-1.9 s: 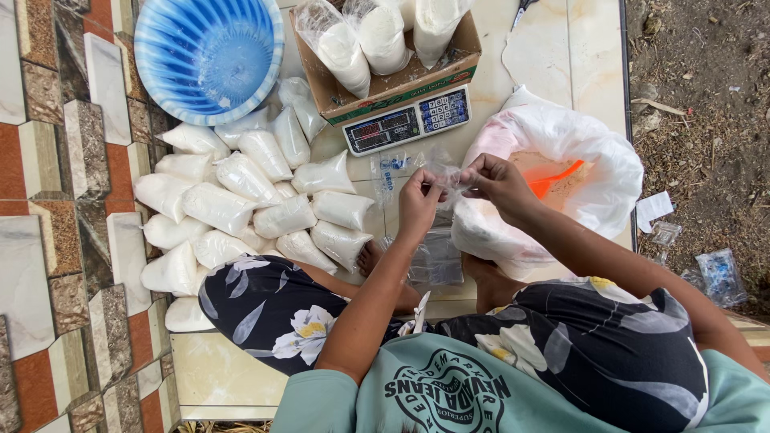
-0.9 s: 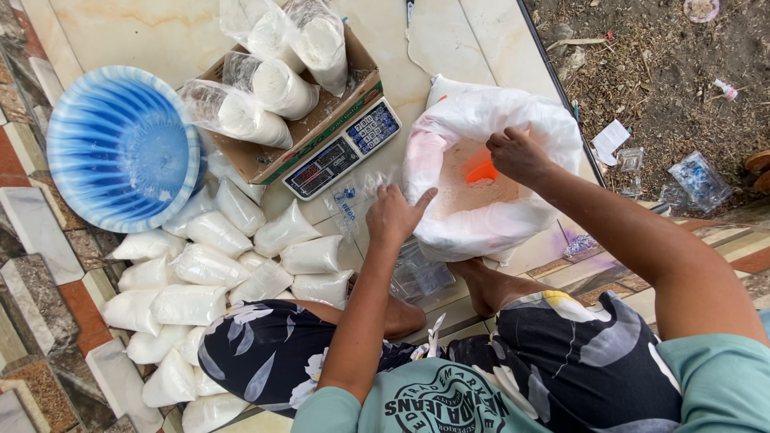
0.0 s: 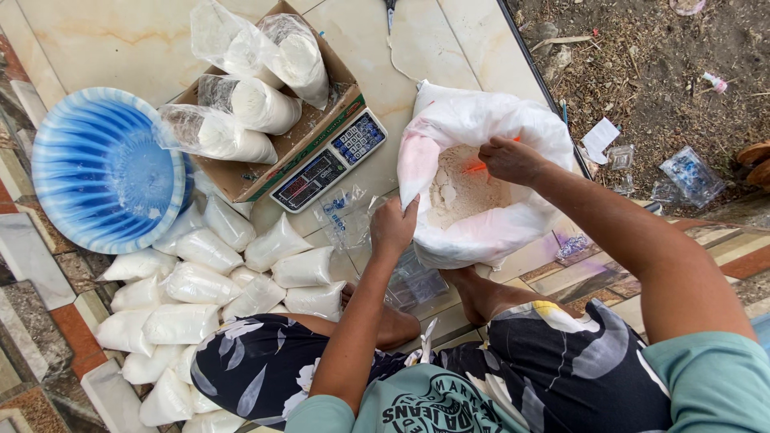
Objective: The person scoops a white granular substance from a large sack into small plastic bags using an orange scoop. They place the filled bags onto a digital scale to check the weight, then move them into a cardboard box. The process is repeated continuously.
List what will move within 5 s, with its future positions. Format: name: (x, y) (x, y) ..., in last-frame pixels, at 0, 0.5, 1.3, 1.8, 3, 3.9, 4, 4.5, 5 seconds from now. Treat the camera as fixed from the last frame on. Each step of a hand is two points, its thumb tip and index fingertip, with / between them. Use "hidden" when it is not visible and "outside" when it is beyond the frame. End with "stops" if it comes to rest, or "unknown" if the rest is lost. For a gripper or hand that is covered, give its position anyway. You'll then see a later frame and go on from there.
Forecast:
orange plastic scoop: (476, 167) (472, 168) (472, 177) (467, 153) (506, 162) (482, 176) (478, 177) (480, 167) (482, 157)
small clear plastic bag: (371, 216) (358, 228) (361, 214) (415, 178) (455, 183) (468, 182) (470, 183) (461, 177) (451, 169)
left hand: (419, 197)/(409, 207) (415, 206)/(405, 218) (428, 200)/(420, 207) (407, 213)/(413, 216) (460, 203)/(449, 174) (464, 194)/(460, 159) (462, 193)/(457, 158) (472, 181)/(465, 170) (450, 184)/(449, 147)
right hand: (505, 163)/(507, 163) (499, 162)/(502, 164) (495, 175)/(497, 166) (493, 158)/(488, 152) (548, 155)/(543, 149) (509, 172)/(512, 168) (501, 172)/(510, 169) (474, 188)/(471, 178) (501, 148)/(500, 145)

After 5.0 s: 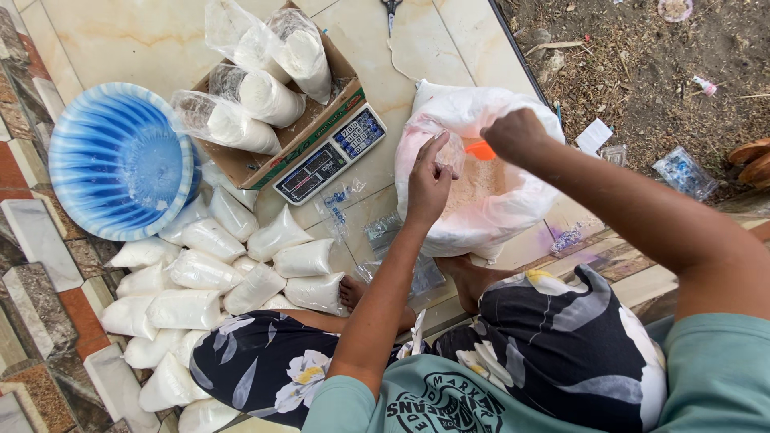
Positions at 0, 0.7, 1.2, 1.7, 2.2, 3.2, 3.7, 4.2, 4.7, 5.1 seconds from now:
orange plastic scoop: (480, 149) (470, 191) (493, 157) (476, 167) (472, 180) (466, 198) (513, 159) (475, 161) (473, 164) (487, 137)
small clear plastic bag: (449, 155) (437, 151) (444, 170) (463, 174) (464, 175) (453, 148) (456, 168) stops
left hand: (448, 170)/(447, 134) (434, 167)/(435, 130) (444, 187)/(437, 149) (458, 191)/(451, 154) (448, 183)/(448, 154) (442, 159)/(442, 122) (447, 187)/(446, 149) (449, 193)/(441, 157) (459, 186)/(450, 168) (442, 193)/(439, 159)
right hand: (499, 139)/(497, 137) (483, 183)/(482, 181) (531, 138)/(525, 138) (501, 154)/(503, 151) (480, 146)/(483, 145) (475, 200)/(472, 196) (538, 138)/(534, 137) (505, 141)/(502, 139) (455, 180)/(454, 172) (511, 138)/(514, 136)

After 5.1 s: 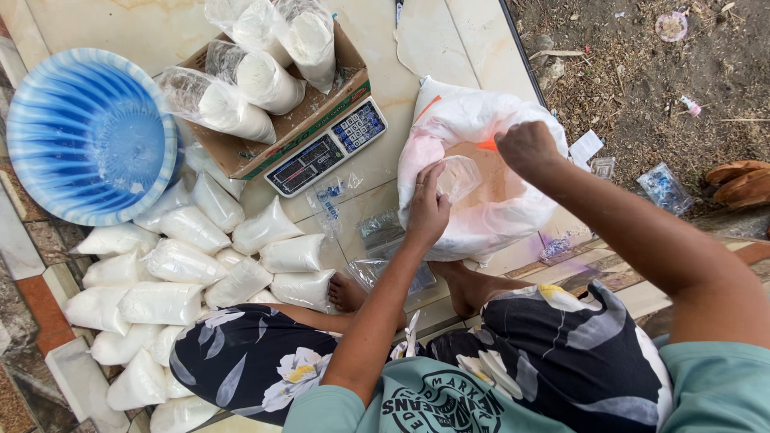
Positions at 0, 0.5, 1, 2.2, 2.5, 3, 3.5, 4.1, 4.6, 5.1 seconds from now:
orange plastic scoop: (487, 144) (478, 188) (488, 189) (493, 162) (494, 153) (476, 193) (476, 196) (507, 160) (465, 177) (496, 152)
left hand: (442, 199)/(442, 164) (437, 196)/(438, 162) (437, 197)/(438, 164) (449, 192)/(448, 178) (443, 197)/(446, 161) stops
right hand: (511, 147)/(513, 146) (491, 186)/(480, 183) (509, 175)/(506, 173) (449, 183)/(449, 176) (514, 142)/(518, 144) (494, 188)/(482, 189) (495, 188)/(489, 186) (543, 137)/(537, 133) (465, 149)/(465, 147) (517, 133)/(522, 132)

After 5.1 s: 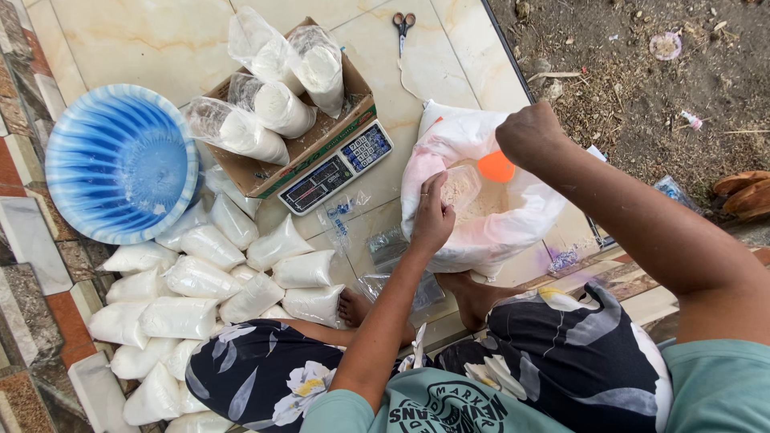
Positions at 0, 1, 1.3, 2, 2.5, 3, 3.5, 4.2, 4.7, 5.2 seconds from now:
orange plastic scoop: (496, 166) (513, 181) (500, 170) (509, 162) (502, 175) (510, 170) stops
small clear plastic bag: (460, 188) (460, 188) (459, 186) (463, 184) (466, 184) (461, 188) (496, 170) (492, 188) (493, 181) (497, 175)
left hand: (448, 209)/(444, 173) (448, 208)/(444, 170) (451, 207)/(447, 169) (451, 205)/(448, 168) (451, 206)/(449, 169) (449, 204)/(450, 173) (458, 187)/(456, 183) (474, 181)/(468, 187) (475, 172)/(465, 184) (473, 164)/(468, 173)
right hand: (516, 148)/(520, 147) (541, 161)/(539, 158) (533, 150)/(529, 146) (537, 145)/(548, 150) (505, 166)/(519, 160) (482, 180)/(489, 185) (528, 154)/(540, 172) (513, 170)/(530, 172) (516, 160)/(529, 170) (526, 157)/(544, 167)

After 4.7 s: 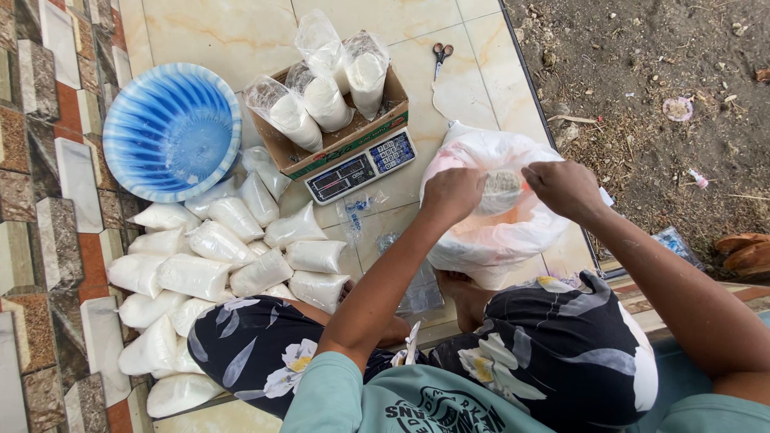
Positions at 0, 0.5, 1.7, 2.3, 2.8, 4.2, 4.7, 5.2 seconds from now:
orange plastic scoop: (511, 209) (511, 209) (511, 209) (511, 209) (511, 209) (511, 209) (511, 209) (512, 185)
small clear plastic bag: (500, 190) (504, 186) (224, 8) (244, 59) (259, 68) (272, 65) (269, 65) (243, 64)
left hand: (484, 177)/(474, 189) (483, 173)/(478, 181) outside (222, 47)/(223, 72) (237, 60)/(240, 82) (251, 55)/(249, 72) (254, 60)/(250, 72) (230, 60)/(207, 51)

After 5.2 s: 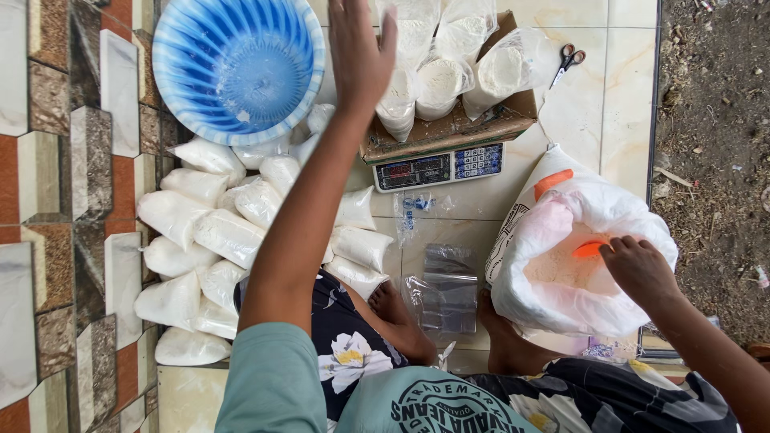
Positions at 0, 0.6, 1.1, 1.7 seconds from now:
orange plastic scoop: (591, 250) (598, 247) (615, 237) outside
left hand: (391, 10)/outside (453, 298)/(450, 288) (449, 286)/(445, 277) (469, 291)/(463, 280)
right hand: (618, 262)/(608, 247) (626, 257)/(625, 251) (655, 272)/(666, 262) outside

